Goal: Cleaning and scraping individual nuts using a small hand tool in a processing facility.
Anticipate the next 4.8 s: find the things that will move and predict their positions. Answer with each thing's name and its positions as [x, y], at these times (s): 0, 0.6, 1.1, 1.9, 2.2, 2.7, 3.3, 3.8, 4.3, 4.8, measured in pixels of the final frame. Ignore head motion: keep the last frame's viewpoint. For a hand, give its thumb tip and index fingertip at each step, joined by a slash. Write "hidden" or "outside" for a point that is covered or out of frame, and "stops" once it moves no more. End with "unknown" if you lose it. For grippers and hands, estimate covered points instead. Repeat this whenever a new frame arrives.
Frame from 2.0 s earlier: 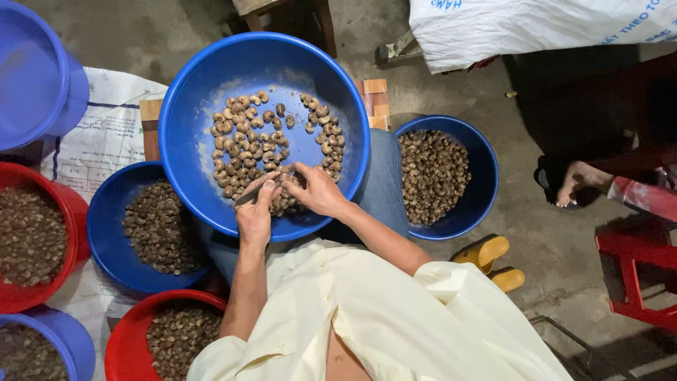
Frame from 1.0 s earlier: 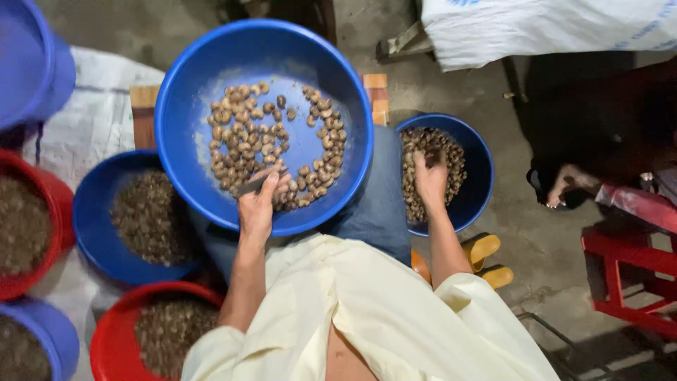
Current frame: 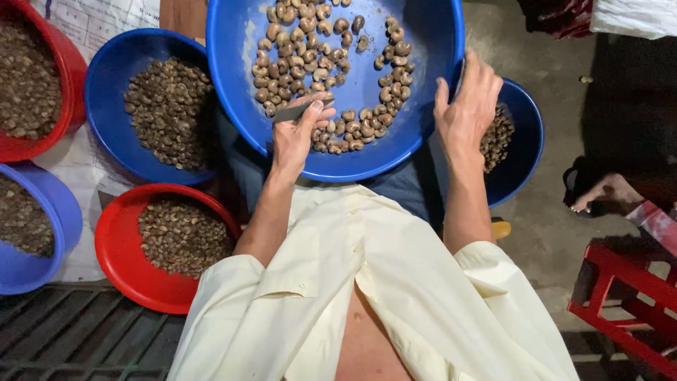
small dark scraping knife: [296, 111] [288, 111] [295, 112] [302, 112] [305, 113] [302, 111] [302, 112] [307, 114] [313, 118] [301, 118]
cashew nut: hidden hidden [336, 96] [342, 105] [344, 104] [341, 100] [343, 98] [337, 107] [341, 107] [468, 74]
left hand: [318, 105]/[326, 95] [312, 102]/[316, 94] [320, 101]/[324, 93] [330, 104]/[334, 96] [334, 105]/[339, 98] [326, 102]/[331, 94] [326, 104]/[330, 96] [332, 106]/[334, 100] [342, 112]/[346, 106] [328, 107]/[335, 102]
right hand: [441, 80]/[468, 50] [380, 72]/[378, 59] [343, 101]/[341, 97] [344, 105]/[338, 106] [346, 103]/[343, 100] [345, 100]/[342, 98] [349, 98]/[343, 93] [341, 108]/[339, 96] [345, 110]/[347, 97] [463, 79]/[470, 70]

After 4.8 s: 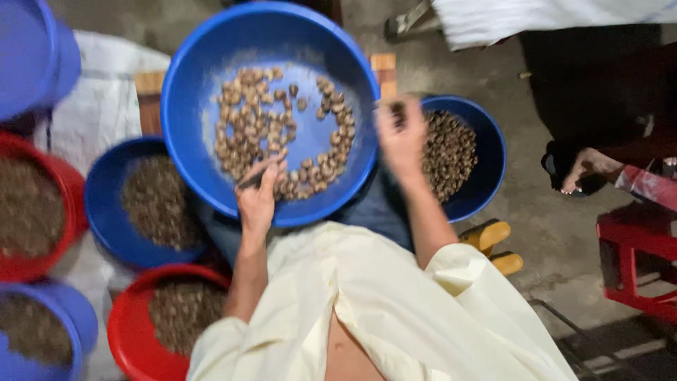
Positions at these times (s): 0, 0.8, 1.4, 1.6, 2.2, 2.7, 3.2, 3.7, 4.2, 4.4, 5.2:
right hand: [382, 110]/[385, 102] [316, 148]/[311, 140] [303, 157]/[305, 153] [293, 162]/[300, 154] [290, 150]/[286, 144] [286, 155]/[286, 145] [285, 156]/[285, 146] [286, 156]/[285, 148] [286, 149]/[283, 148] [285, 151]/[284, 148] [286, 157]/[289, 153]

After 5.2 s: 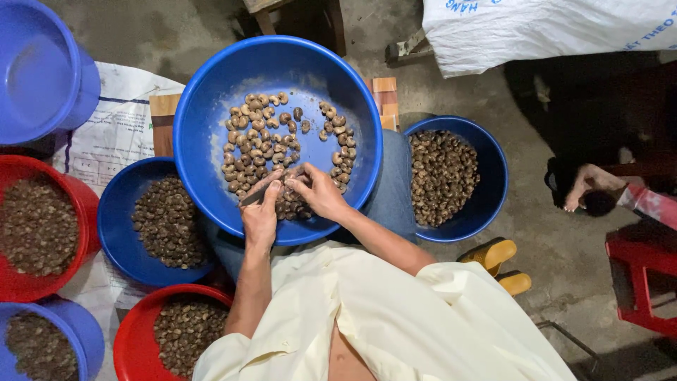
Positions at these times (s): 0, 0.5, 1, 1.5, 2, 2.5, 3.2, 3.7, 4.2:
small dark scraping knife: [258, 195] [258, 195] [257, 195] [252, 197] [256, 196] [260, 196] [260, 204] [260, 203] [248, 215]
cashew nut: [286, 179] [285, 181] [285, 181] [371, 129] hidden hidden hidden hidden hidden
left hand: [277, 181]/[279, 174] [276, 182]/[279, 175] [279, 182]/[281, 175] [272, 184]/[276, 176] [275, 185]/[278, 178] [279, 185]/[282, 178] [278, 191]/[284, 184] [280, 189]/[285, 181] [266, 199]/[272, 190]
right hand: [289, 180]/[292, 176] [289, 185]/[294, 178] [290, 182]/[292, 177] [366, 134]/[370, 131] [428, 157]/[448, 156] [379, 147]/[377, 124] [188, 378]/outside unknown

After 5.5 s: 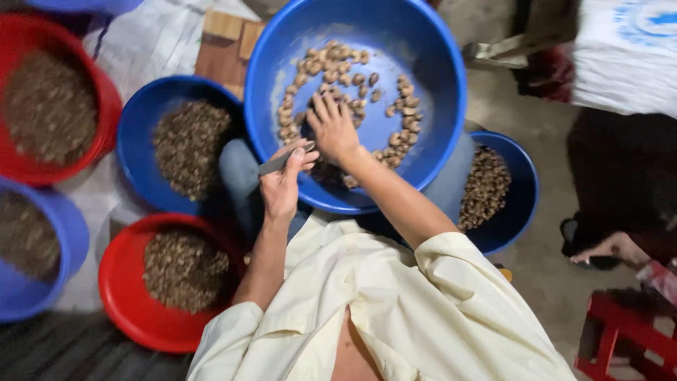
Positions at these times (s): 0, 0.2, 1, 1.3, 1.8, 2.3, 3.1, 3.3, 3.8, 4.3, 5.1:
small dark scraping knife: [277, 163] [290, 157] [301, 153] [308, 152] [310, 152] [312, 154] stops
cashew nut: hidden hidden [331, 141] [335, 141] [339, 144] [344, 146] stops
left hand: [301, 151]/[305, 142] [312, 147]/[316, 140] [322, 142]/[323, 136] [330, 143]/[331, 136] [331, 145]/[333, 138] [334, 143]/[337, 137] stops
right hand: [316, 125]/[308, 111] [324, 133]/[319, 126] [339, 142]/[340, 130] [341, 140]/[342, 133] [345, 145]/[345, 136] [349, 148]/[350, 141] [346, 150]/[351, 148] [344, 148]/[347, 143] [343, 148]/[345, 144] [351, 149]/[355, 149] [350, 151]/[359, 133]

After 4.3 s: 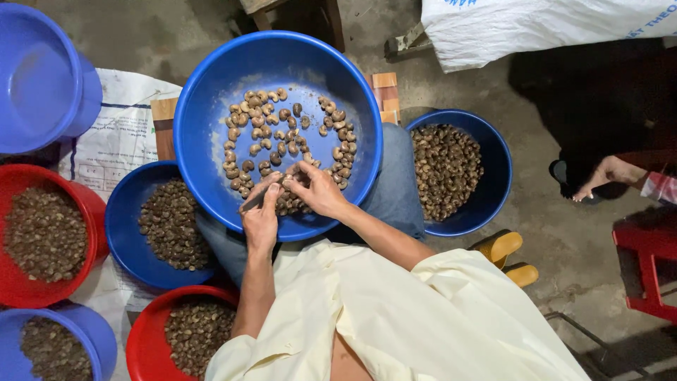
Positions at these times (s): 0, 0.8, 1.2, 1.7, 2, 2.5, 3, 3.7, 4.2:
right hand: [286, 179]/[292, 178] [290, 180]/[296, 161] [287, 184]/[294, 175] [289, 177]/[288, 175] [283, 183]/[288, 179] [291, 180]/[292, 171] [289, 180]/[286, 173] stops

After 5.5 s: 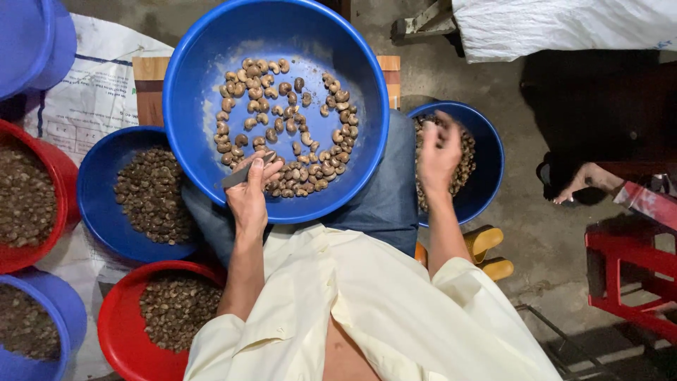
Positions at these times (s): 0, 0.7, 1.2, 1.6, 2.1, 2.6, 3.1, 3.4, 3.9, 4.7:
right hand: [431, 124]/[438, 114] [286, 171]/[281, 165] [279, 173]/[284, 172] [281, 172]/[283, 162] [280, 158]/[278, 146] [281, 155]/[280, 144] [280, 160]/[281, 148] [280, 163]/[281, 150] stops

